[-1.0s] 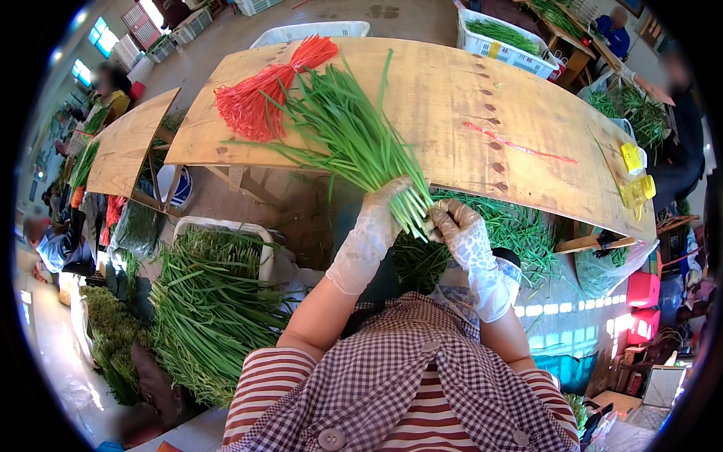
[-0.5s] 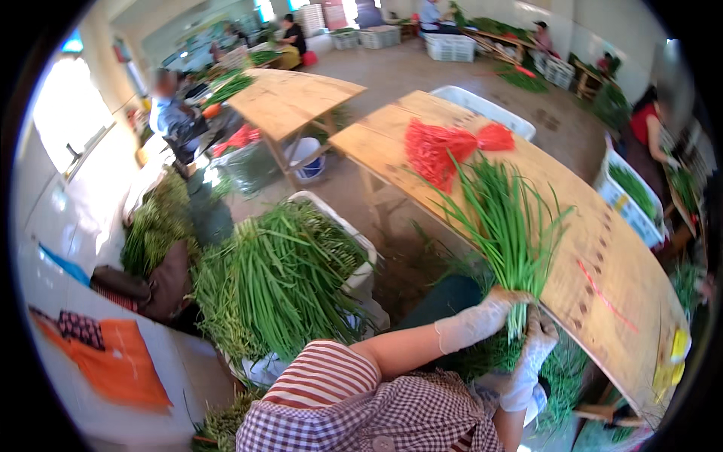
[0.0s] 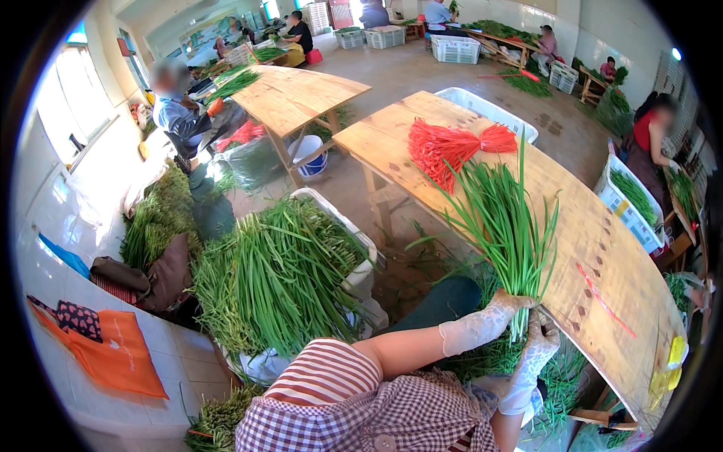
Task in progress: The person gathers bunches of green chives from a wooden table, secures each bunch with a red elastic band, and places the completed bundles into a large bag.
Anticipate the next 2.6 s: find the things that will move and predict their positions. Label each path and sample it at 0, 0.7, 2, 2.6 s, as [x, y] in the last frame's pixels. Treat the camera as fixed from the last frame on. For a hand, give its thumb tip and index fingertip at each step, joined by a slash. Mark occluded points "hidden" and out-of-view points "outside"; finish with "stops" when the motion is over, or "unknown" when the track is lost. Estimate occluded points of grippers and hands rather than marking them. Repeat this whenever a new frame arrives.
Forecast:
bunch of green chives: [509, 240] [571, 197] [536, 248] [539, 247]
left hand: [535, 299]/[534, 290] [558, 260]/[563, 242] [544, 290]/[551, 293] [547, 303]/[555, 299]
right hand: [537, 309]/[534, 313] [567, 247]/[582, 227] [544, 307]/[550, 308] [550, 298]/[570, 289]

